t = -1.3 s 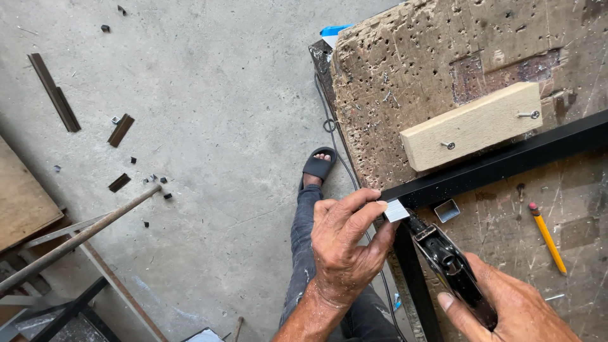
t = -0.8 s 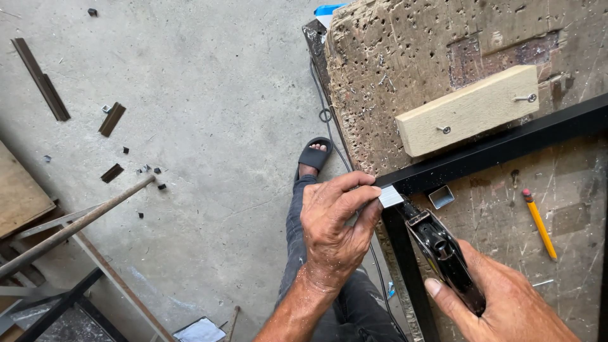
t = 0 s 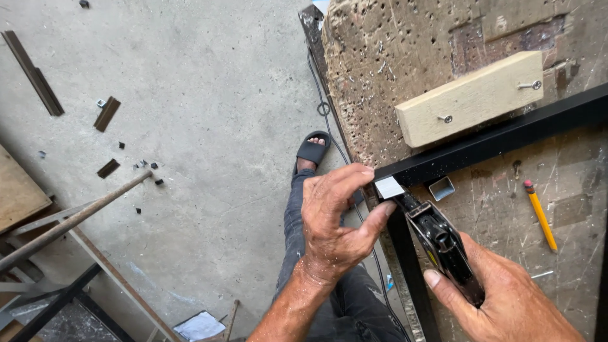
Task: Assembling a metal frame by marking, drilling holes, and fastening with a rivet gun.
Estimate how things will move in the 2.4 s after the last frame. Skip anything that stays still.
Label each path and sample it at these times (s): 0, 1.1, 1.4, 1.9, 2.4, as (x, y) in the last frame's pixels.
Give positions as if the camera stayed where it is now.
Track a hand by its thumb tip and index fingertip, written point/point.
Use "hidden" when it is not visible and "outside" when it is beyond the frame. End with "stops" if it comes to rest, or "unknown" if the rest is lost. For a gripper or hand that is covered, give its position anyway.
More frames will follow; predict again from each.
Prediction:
left hand: (388, 201)/(369, 178) (385, 202)/(372, 190) (386, 199)/(374, 191) (384, 202)/(368, 188) (373, 199)/(364, 183)
right hand: (434, 278)/(427, 237) (428, 279)/(430, 250) (417, 278)/(435, 270) (417, 275)/(440, 275) (416, 272)/(441, 274)

